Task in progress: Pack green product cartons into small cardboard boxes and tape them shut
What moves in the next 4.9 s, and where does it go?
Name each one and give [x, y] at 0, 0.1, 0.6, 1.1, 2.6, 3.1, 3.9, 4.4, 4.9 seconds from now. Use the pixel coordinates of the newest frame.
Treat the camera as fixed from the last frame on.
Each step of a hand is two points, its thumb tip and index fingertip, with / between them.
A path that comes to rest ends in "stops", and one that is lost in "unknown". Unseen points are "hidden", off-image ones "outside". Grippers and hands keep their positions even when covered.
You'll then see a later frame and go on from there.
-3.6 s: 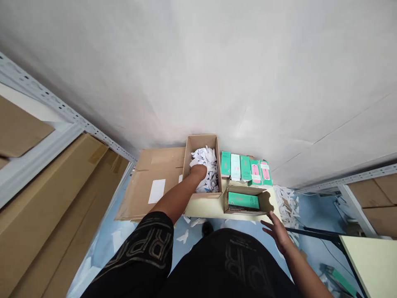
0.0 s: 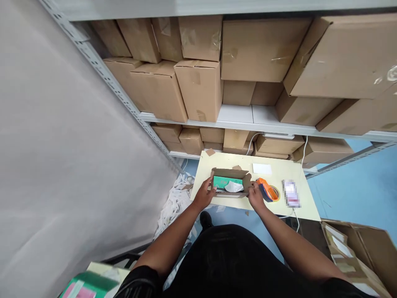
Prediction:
orange and blue tape dispenser: [267, 190] [267, 190] [267, 190] [267, 190] [230, 175] [227, 175] [233, 178] [267, 184] [258, 192]
white paper filler scrap: [234, 187] [231, 183] [228, 178] hidden hidden hidden hidden hidden hidden
left hand: [215, 188]/[213, 177] [215, 185]/[214, 176] [209, 175]/[211, 167] [213, 174]/[214, 175] [214, 166]/[218, 171] [209, 170]/[212, 171] [219, 183]/[218, 170] [223, 187]/[219, 170] [223, 187]/[219, 170]
right hand: [249, 187]/[247, 183] [246, 184]/[246, 181] [236, 187]/[239, 182] [237, 183]/[241, 182] [228, 171]/[234, 177] [224, 172]/[233, 176] [227, 175]/[238, 177] [260, 178]/[269, 184] [250, 183]/[257, 189]

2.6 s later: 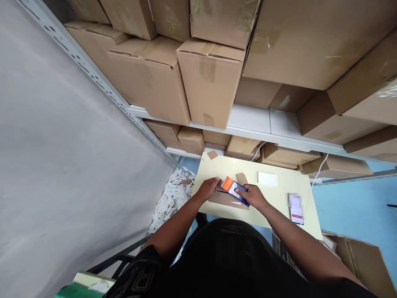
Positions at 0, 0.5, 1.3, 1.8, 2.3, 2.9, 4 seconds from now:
small cardboard box: [228, 197] [228, 198] [231, 196] [233, 194] [233, 194] [228, 193] [243, 189]
orange and blue tape dispenser: [236, 190] [232, 190] [238, 193] [274, 203] [262, 207] [262, 201] [263, 204]
left hand: [218, 180]/[222, 186] [212, 183]/[215, 184] [222, 199]/[221, 183] [227, 203]/[223, 183] [226, 203]/[223, 183] [216, 187]/[215, 185] [243, 202]/[243, 200]
right hand: [235, 190]/[240, 196] [230, 190]/[240, 195] [233, 193]/[244, 195] [269, 198]/[277, 205] [255, 199]/[263, 206] [257, 202]/[258, 200] [268, 207]/[266, 209]

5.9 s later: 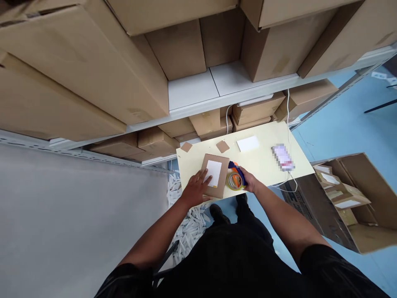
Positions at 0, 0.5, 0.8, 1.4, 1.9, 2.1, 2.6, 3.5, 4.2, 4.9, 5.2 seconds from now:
small cardboard box: [213, 175] [217, 170] [217, 170] [219, 170] [219, 170] [222, 169] [214, 171] stops
orange and blue tape dispenser: [236, 176] [244, 204] [243, 178] [240, 189] [246, 184] [242, 197] [244, 184] [221, 220] [272, 187] [212, 96] [200, 86]
left hand: [209, 199]/[212, 176] [227, 189]/[218, 169] [225, 193]/[224, 174] [234, 185]/[224, 167] [228, 188]/[225, 172] [234, 189]/[227, 172] [231, 185]/[227, 167] [226, 178]/[225, 165] [227, 179]/[224, 166] [195, 201]/[190, 189] [194, 205]/[192, 192]
right hand: [239, 167]/[233, 174] [246, 192]/[239, 199] [245, 170]/[238, 176] [248, 180]/[238, 185] [248, 175]/[244, 182] [250, 188]/[239, 193] [248, 174]/[244, 181] [208, 209]/[218, 213] [275, 174]/[271, 185] [212, 97]/[229, 104] [195, 85]/[208, 83]

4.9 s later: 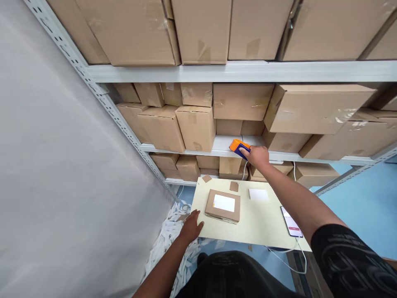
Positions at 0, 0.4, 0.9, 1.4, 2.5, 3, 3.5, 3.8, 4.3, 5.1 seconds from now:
orange and blue tape dispenser: [241, 149] [234, 142] [238, 140] stops
white shipping label: hidden hidden hidden hidden hidden [258, 193] [258, 193] [258, 192] [258, 191] [271, 192]
left hand: [201, 223]/[200, 212] [198, 227]/[200, 215] [207, 221]/[208, 210] [211, 213]/[212, 201] [211, 210]/[212, 203] [237, 200]/[239, 200] [255, 195]/[257, 195] [254, 194]/[256, 194] [253, 189]/[256, 191] [265, 190]/[266, 185]
right hand: [241, 149]/[250, 156] [232, 141]/[240, 142] [239, 215]/[237, 219] [242, 202]/[240, 207] [240, 205]/[239, 206] [253, 216]/[251, 222] [275, 229]/[271, 233] [278, 227]/[274, 231] [276, 225]/[272, 229] [281, 184]/[280, 188]

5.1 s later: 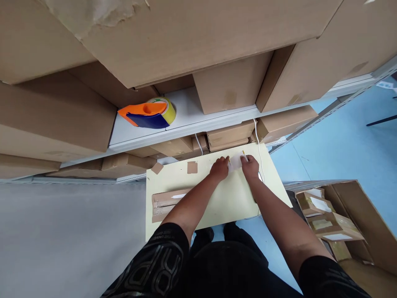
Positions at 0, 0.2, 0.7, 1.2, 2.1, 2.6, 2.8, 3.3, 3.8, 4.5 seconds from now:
white shipping label: [236, 162] [237, 162] [242, 178] [235, 188] [135, 253] [118, 285] [119, 287] [131, 280] outside [144, 254]
left hand: [227, 166]/[228, 157] [227, 169]/[229, 159] [230, 171]/[230, 165] [218, 194]/[217, 191] outside outside outside outside outside [104, 288]/[106, 291]
right hand: [242, 156]/[242, 160] [247, 158]/[248, 165] [258, 178]/[256, 185] [253, 181]/[253, 187] outside outside outside outside outside [122, 285]/[127, 285]

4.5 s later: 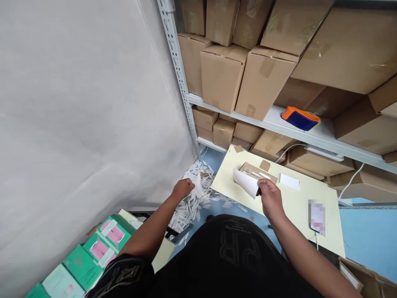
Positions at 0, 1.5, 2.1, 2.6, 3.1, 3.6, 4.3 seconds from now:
small cardboard box: [259, 176] [259, 176] [259, 176] [259, 176] [254, 179] [277, 187] outside
white shipping label: [246, 183] [263, 176] [258, 174] [257, 175] [255, 178] [278, 187] outside
left hand: [192, 186]/[191, 188] [254, 172]/[252, 173] [247, 168]/[247, 158] [247, 172]/[251, 166] [242, 182]/[241, 180] [261, 190]/[259, 182] outside/[394, 246]
right hand: [259, 183]/[257, 186] [273, 188]/[270, 184] [268, 185]/[265, 183] [264, 185]/[261, 178] [268, 187]/[270, 184] [297, 202]/[297, 197] unknown

